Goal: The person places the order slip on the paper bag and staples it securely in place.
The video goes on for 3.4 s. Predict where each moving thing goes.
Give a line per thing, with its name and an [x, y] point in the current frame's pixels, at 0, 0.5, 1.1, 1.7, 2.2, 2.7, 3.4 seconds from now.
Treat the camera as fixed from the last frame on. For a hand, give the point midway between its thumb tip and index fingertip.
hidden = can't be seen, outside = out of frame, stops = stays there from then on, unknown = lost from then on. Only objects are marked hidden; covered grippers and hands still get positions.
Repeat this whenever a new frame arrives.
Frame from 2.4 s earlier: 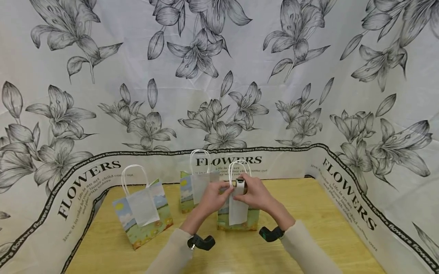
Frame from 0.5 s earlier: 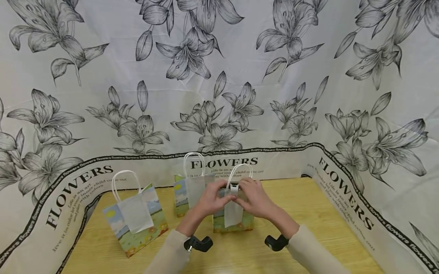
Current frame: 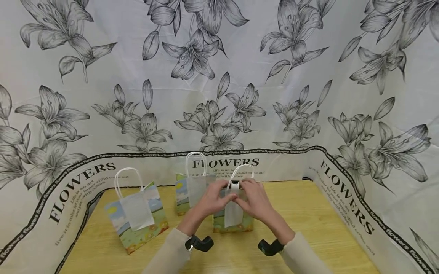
small white stapler: [235, 187] [235, 189] [234, 186] [236, 189] [253, 186] [255, 205] hidden
left hand: [243, 189] [243, 189] [241, 191] [235, 188] [234, 186] [233, 184] unknown
right hand: [240, 194] [240, 195] [239, 193] [242, 193] [252, 184] [253, 200] unknown

